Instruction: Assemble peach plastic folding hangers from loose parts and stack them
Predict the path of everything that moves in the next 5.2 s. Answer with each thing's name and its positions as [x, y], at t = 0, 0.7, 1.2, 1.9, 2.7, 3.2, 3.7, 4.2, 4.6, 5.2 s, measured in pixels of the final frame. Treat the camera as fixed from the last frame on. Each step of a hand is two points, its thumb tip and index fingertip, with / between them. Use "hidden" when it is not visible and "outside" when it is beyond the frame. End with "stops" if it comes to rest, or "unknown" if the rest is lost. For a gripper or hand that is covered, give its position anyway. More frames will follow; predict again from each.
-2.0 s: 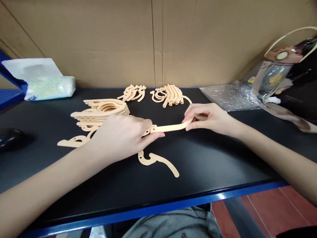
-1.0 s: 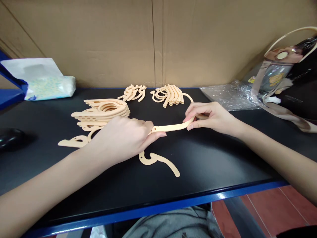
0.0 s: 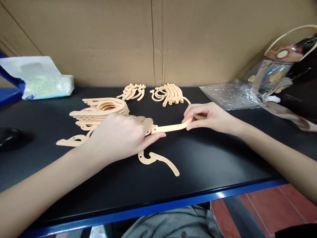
peach folding hanger: [182, 126] [183, 126] [183, 126] [183, 124] [182, 121] [182, 123] [180, 129] [178, 130] [171, 137] [160, 138]
peach notched hanger end piece: [149, 130] [148, 130] [150, 132] [148, 130] [151, 124] [159, 111] [170, 124] hidden hidden hidden
left hand: [162, 132]/[140, 134] [162, 133]/[138, 135] [163, 134]/[140, 137] [162, 132]/[135, 138] [152, 126]/[145, 129] [148, 128]/[157, 131] [162, 141]/[168, 131] [142, 131]/[163, 133] [151, 132]/[164, 126] [158, 131]/[156, 134]
right hand: [186, 131]/[185, 126] [185, 130]/[185, 125] [185, 129]/[185, 125] [185, 129]/[185, 124] [185, 124]/[185, 120] [183, 127]/[182, 117] [180, 134]/[177, 121] [180, 132]/[184, 124] [177, 140]/[173, 137] [174, 171]/[169, 153]

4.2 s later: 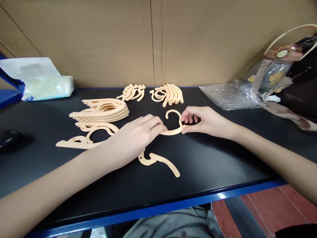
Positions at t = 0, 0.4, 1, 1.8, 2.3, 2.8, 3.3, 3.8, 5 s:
peach folding hanger: [178, 130] [172, 138] [160, 138] [144, 138] [129, 121] [126, 124] [124, 126] stops
peach notched hanger end piece: [160, 159] [160, 159] [160, 159] [172, 150] [182, 134] [178, 135] [177, 133] [178, 135] [182, 126]
left hand: [143, 132]/[163, 134] [151, 133]/[165, 127] [158, 131]/[156, 134] [132, 132]/[154, 130] [164, 138]/[171, 136] [167, 141]/[165, 142] [167, 140]/[171, 136] [169, 141]/[171, 136] [168, 135]/[169, 135]
right hand: [180, 133]/[184, 124] [178, 141]/[174, 138] [174, 172]/[170, 154] [184, 142]/[179, 146] [186, 129]/[189, 130] [182, 133]/[182, 133] [184, 130]/[185, 135] [181, 137]/[186, 140] [182, 129]/[183, 135]

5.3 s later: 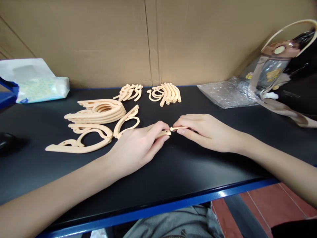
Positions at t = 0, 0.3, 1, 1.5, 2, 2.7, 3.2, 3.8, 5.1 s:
peach folding hanger: [119, 127] [120, 126] [121, 127] [122, 128] [125, 125] [125, 124] [152, 147] [149, 151] [152, 150]
peach notched hanger end piece: [178, 128] [175, 129] [175, 135] [175, 139] [182, 131] [187, 132] [189, 139] [188, 133] [173, 132]
left hand: [167, 136]/[166, 133] [167, 137]/[167, 133] [167, 139]/[168, 138] [169, 141]/[166, 142] [167, 137]/[168, 131] [169, 139]/[170, 135] [157, 130]/[158, 118] [157, 130]/[155, 124] [141, 127]/[152, 125]
right hand: [178, 130]/[178, 137] [177, 131]/[175, 139] [176, 138]/[179, 144] [174, 141]/[178, 145] [176, 134]/[176, 140] [175, 143]/[175, 139] [181, 152]/[180, 148] [187, 136]/[182, 137] [186, 144]/[170, 136]

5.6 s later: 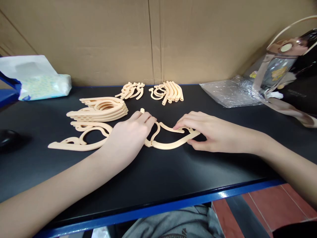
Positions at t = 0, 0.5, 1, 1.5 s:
peach folding hanger: [156, 144] [164, 136] [178, 140] [178, 136]
left hand: [138, 128]/[152, 123] [138, 127]/[153, 119] [157, 133]/[174, 124] [172, 147]/[181, 134]
right hand: [191, 140]/[175, 134] [194, 129]/[178, 129] [190, 125]/[180, 125] [184, 133]/[175, 127]

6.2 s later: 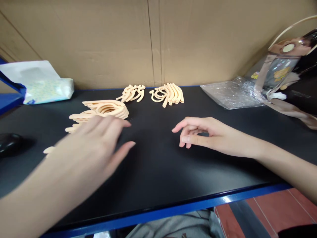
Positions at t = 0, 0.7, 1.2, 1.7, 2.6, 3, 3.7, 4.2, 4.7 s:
pair of peach notched hanger end pieces: [140, 95] [140, 95] [140, 95] [137, 90] [140, 93] [149, 115] [165, 134] stops
peach plastic hanger hook: hidden hidden hidden hidden hidden hidden [157, 94] [152, 94] [152, 79]
left hand: [137, 142]/[137, 129] [162, 132]/[161, 119] [157, 135]/[151, 122] [153, 134]/[143, 138] [153, 136]/[144, 137] [145, 131]/[149, 129] [145, 136]/[161, 127] stops
right hand: [182, 140]/[173, 135] [180, 138]/[172, 132] [158, 118]/[151, 118] [142, 109]/[131, 96] [147, 112]/[132, 101] [172, 131]/[156, 131] [159, 96]/[160, 92] [150, 90]/[151, 95] [158, 76]/[150, 79]

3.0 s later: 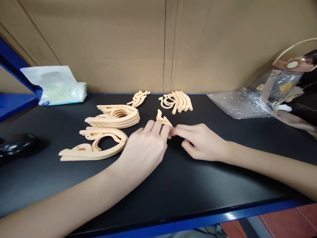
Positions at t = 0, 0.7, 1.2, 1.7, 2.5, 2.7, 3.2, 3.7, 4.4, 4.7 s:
pair of peach notched hanger end pieces: [164, 120] [178, 140] [178, 141] [177, 140] [177, 143] [177, 143] [177, 143] [177, 143] [177, 155] [180, 164]
peach plastic hanger hook: hidden [167, 100] [162, 100] [165, 86] [178, 137] [176, 139] [177, 138] [177, 138] [197, 174] [199, 180]
pair of curved peach hanger arms: hidden hidden hidden hidden [188, 100] [188, 100] [187, 101] [191, 101] [210, 124] [190, 131]
left hand: [159, 136]/[161, 134] [158, 141]/[172, 133] [157, 141]/[172, 134] [157, 141]/[172, 134] [158, 140]/[173, 130] [157, 140]/[171, 131] [157, 141]/[172, 131] [157, 141]/[172, 131] [174, 167]/[193, 160] [170, 145]/[186, 142]
right hand: [185, 138]/[169, 137] [170, 102]/[170, 98] [160, 96]/[161, 101] [171, 84]/[163, 86] [189, 120]/[183, 122] [188, 99]/[186, 96] [183, 97]/[184, 91] [187, 98]/[188, 91] [203, 123]/[199, 112] [187, 135]/[182, 126]

